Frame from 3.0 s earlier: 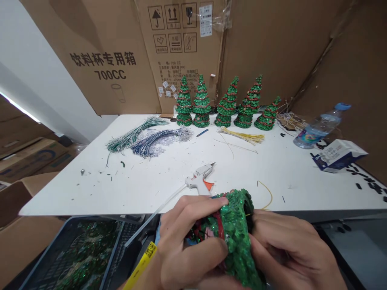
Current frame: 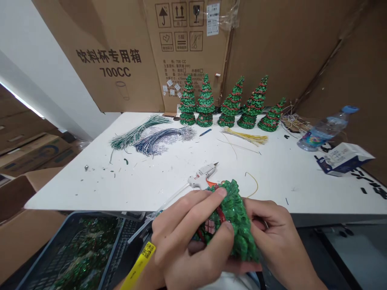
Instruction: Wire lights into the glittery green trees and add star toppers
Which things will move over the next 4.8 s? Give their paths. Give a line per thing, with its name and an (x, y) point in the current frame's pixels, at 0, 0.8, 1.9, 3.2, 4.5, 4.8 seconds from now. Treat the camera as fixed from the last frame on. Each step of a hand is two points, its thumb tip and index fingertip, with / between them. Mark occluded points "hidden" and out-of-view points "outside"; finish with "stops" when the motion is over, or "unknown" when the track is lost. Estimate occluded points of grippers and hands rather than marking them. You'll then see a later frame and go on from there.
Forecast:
hollow glittery green tree section: (229, 222) (234, 230) (224, 221) (240, 218) hidden hidden
yellow and white light wires: (255, 193) (266, 235) (257, 227) (277, 257) (259, 234) (241, 245)
right hand: (226, 215)/(254, 240) (279, 223)/(284, 224) (285, 222)/(283, 220) (240, 209)/(239, 231) (293, 235)/(267, 221) (275, 286)/(256, 257)

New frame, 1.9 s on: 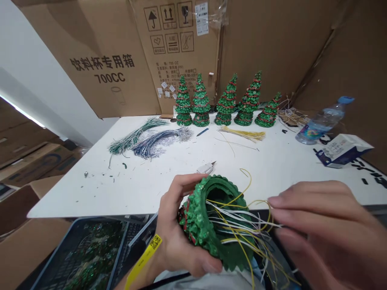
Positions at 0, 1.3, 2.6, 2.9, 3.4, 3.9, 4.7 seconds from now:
hollow glittery green tree section: (215, 222) (234, 217) hidden hidden hidden (223, 232) (219, 229)
yellow and white light wires: (248, 226) (271, 255) (248, 233) (233, 245) (229, 247) (249, 238) (242, 215)
left hand: outside/(202, 179) (220, 231)/(224, 183) unknown
right hand: (276, 219)/(271, 218) (234, 208)/(233, 231) (281, 233)/(256, 220) (267, 284)/(246, 257) (243, 263)/(237, 240) (275, 241)/(249, 227) (229, 215)/(241, 235)

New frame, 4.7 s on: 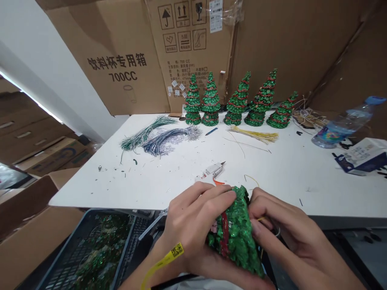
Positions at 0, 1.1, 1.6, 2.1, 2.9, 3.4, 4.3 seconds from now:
hollow glittery green tree section: (235, 230) (244, 238) (247, 233) stops
yellow and white light wires: (260, 217) (247, 191) (268, 203) (268, 202) (272, 204) (271, 213) (276, 228)
left hand: outside/(244, 196) (278, 279)/(251, 203) (258, 253)/(263, 207) (259, 243)/(258, 205) (262, 243)/(258, 210) (257, 243)/(254, 210) (248, 246)/(251, 208)
right hand: (245, 216)/(258, 238) (267, 220)/(274, 264) (274, 225)/outside (268, 218)/outside (286, 220)/outside (274, 223)/outside (282, 213)/(347, 288)

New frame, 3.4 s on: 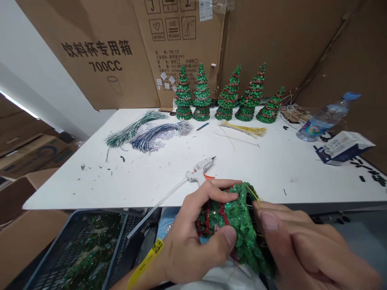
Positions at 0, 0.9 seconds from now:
yellow and white light wires: (255, 205) (259, 219)
left hand: (240, 235)/(239, 203) (233, 238)/(236, 201)
right hand: (257, 215)/(309, 279) (265, 204)/(319, 270)

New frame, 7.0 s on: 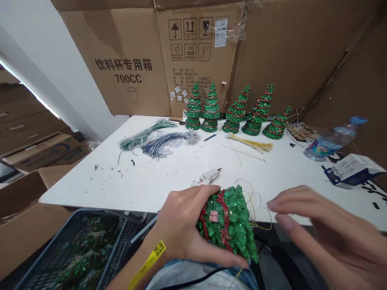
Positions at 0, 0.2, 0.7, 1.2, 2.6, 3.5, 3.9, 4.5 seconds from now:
hollow glittery green tree section: (227, 222) (227, 221) (232, 224) (228, 215) (243, 226) (243, 227) (242, 228) (237, 232)
yellow and white light wires: (255, 208) (250, 197) (250, 187) (253, 204) (265, 201) (268, 209) (265, 211) (263, 211)
left hand: (249, 269)/(227, 193) (250, 267)/(228, 193) (251, 262)/(230, 194) (247, 253)/(225, 189) (250, 243)/(236, 201) (251, 247)/(235, 207) (250, 243)/(233, 207) (244, 254)/(228, 211)
right hand: (267, 223)/(264, 220) (250, 222)/(245, 226) (237, 225)/(240, 245) (246, 212)/(260, 227) (279, 222)/(301, 281) (287, 228)/(303, 289) (272, 225)/outside (270, 227)/outside

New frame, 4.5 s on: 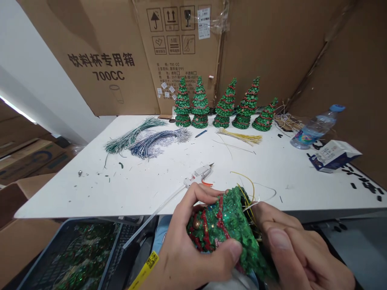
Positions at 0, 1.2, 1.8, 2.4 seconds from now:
hollow glittery green tree section: (226, 229) (203, 191) (206, 188) (209, 190)
yellow and white light wires: (251, 205) (223, 169) (221, 164) (222, 166)
left hand: (234, 250)/(217, 209) (220, 208)/(192, 178) (211, 202)/(197, 184) (215, 203)/(201, 187)
right hand: (258, 221)/(293, 285) (251, 197)/(254, 192) (225, 201)/(225, 190) (227, 199)/(225, 195)

